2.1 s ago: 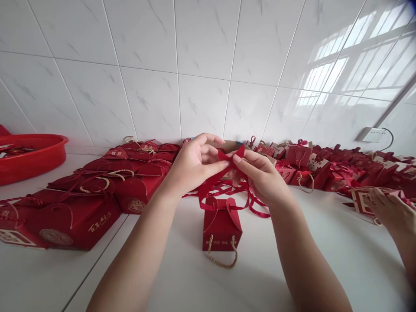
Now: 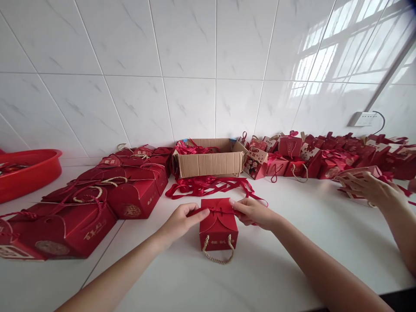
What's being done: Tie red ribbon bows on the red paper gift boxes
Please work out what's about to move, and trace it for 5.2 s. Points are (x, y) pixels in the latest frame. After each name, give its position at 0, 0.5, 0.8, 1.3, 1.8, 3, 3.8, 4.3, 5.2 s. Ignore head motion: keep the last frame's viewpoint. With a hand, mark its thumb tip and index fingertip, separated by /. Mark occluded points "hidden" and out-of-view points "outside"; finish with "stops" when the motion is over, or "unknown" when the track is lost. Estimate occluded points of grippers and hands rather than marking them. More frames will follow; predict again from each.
small red gift box with rope handle: (218, 225) (219, 229) (222, 232) (224, 232) (226, 234) (225, 238) stops
red satin ribbon: (219, 210) (218, 213) (217, 210) (220, 203) (225, 208) (227, 207) (229, 208) (226, 211) (223, 210)
left hand: (209, 209)/(200, 219) (206, 212)/(185, 220) (208, 212)/(190, 223) (227, 197)/(224, 200) (222, 209)/(220, 203) (221, 209)/(219, 209) (223, 213)/(222, 213) (224, 213)/(223, 212) (222, 214)/(219, 217)
right hand: (228, 201)/(245, 212) (239, 209)/(241, 215) (224, 207)/(219, 214) (222, 209)/(222, 220) (224, 207)/(221, 217) (224, 209)/(228, 224) (229, 213)/(231, 215) (230, 211)/(230, 226) (226, 218)/(222, 206)

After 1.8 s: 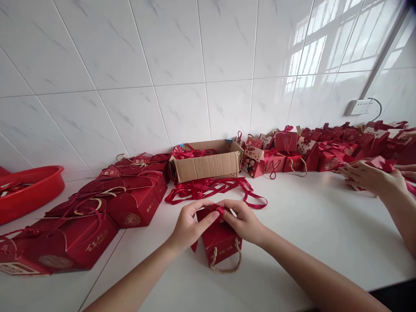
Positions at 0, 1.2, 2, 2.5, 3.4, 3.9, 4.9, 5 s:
small red gift box with rope handle: (220, 236) (219, 240) (221, 241) (220, 241) (220, 241) (220, 240) (214, 248) (214, 250)
red satin ribbon: (220, 211) (221, 209) (223, 210) (220, 213) (217, 212) (217, 211) (222, 225) (221, 225)
left hand: (216, 212)/(215, 205) (216, 211)/(214, 212) (218, 216)/(218, 215) (218, 215)/(218, 215) (217, 216)/(215, 220) (214, 211)/(214, 210) (212, 226)/(215, 227) (211, 225)/(216, 227)
right hand: (217, 209)/(216, 219) (217, 212)/(223, 226) (222, 215)/(225, 216) (223, 212)/(224, 228) (220, 220)/(217, 208) (219, 217)/(220, 230) (230, 212)/(228, 215) (234, 217)/(233, 219)

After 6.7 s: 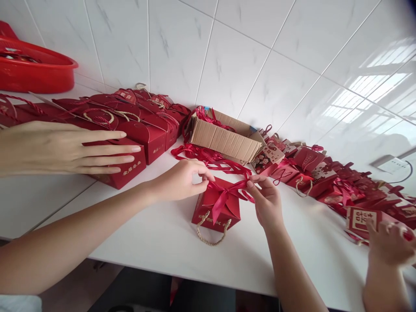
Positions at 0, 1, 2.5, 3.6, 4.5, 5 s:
small red gift box with rope handle: (217, 206) (209, 215) (211, 215) (212, 214) (209, 212) (210, 216)
red satin ribbon: (226, 192) (224, 196) (225, 195) (226, 195) (218, 197) (218, 197)
left hand: (207, 182)/(213, 185) (224, 190)/(204, 194) (224, 200)/(217, 200) (221, 199)/(209, 194) (220, 200)/(213, 196) (221, 200)/(215, 195)
right hand: (249, 183)/(251, 180) (244, 187)/(245, 184) (251, 188)/(250, 196) (253, 207)/(261, 205) (206, 232)/(200, 236) (257, 192)/(252, 191)

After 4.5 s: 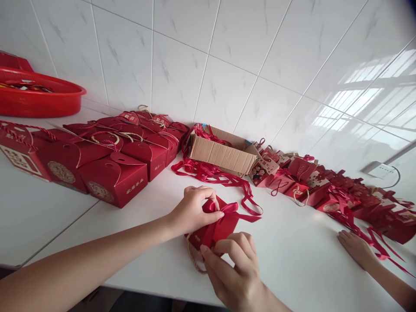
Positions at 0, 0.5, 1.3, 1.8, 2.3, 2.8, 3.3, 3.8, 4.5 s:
small red gift box with rope handle: (212, 227) (213, 231) (212, 232) (212, 232) (210, 228) (237, 205) (314, 204) (320, 210) (320, 210)
red satin ribbon: (220, 211) (220, 212) (218, 213) (220, 212) (218, 215) (243, 190) (321, 196) (327, 198) (327, 198)
left hand: (222, 214)/(215, 211) (223, 214)/(216, 210) (223, 215)/(212, 212) (225, 217)/(219, 209) (202, 184)/(202, 190) (203, 185)/(201, 188) (204, 190)/(198, 182) (210, 203)/(206, 176) (215, 211)/(204, 188)
right hand: (210, 248)/(205, 252) (255, 205)/(250, 205) (236, 200)/(237, 206) (242, 201)/(239, 208) (223, 252)/(217, 208) (241, 215)/(241, 200) (292, 205)/(318, 210) (269, 203)/(276, 200) unknown

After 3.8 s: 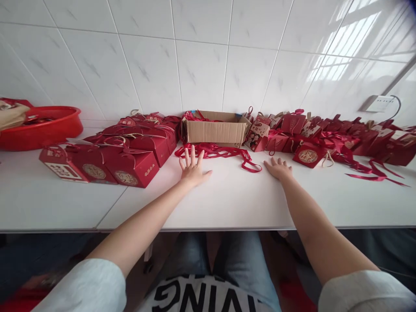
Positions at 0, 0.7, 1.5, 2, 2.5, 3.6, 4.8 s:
left hand: (212, 172)/(203, 151) (217, 176)/(205, 163) unknown

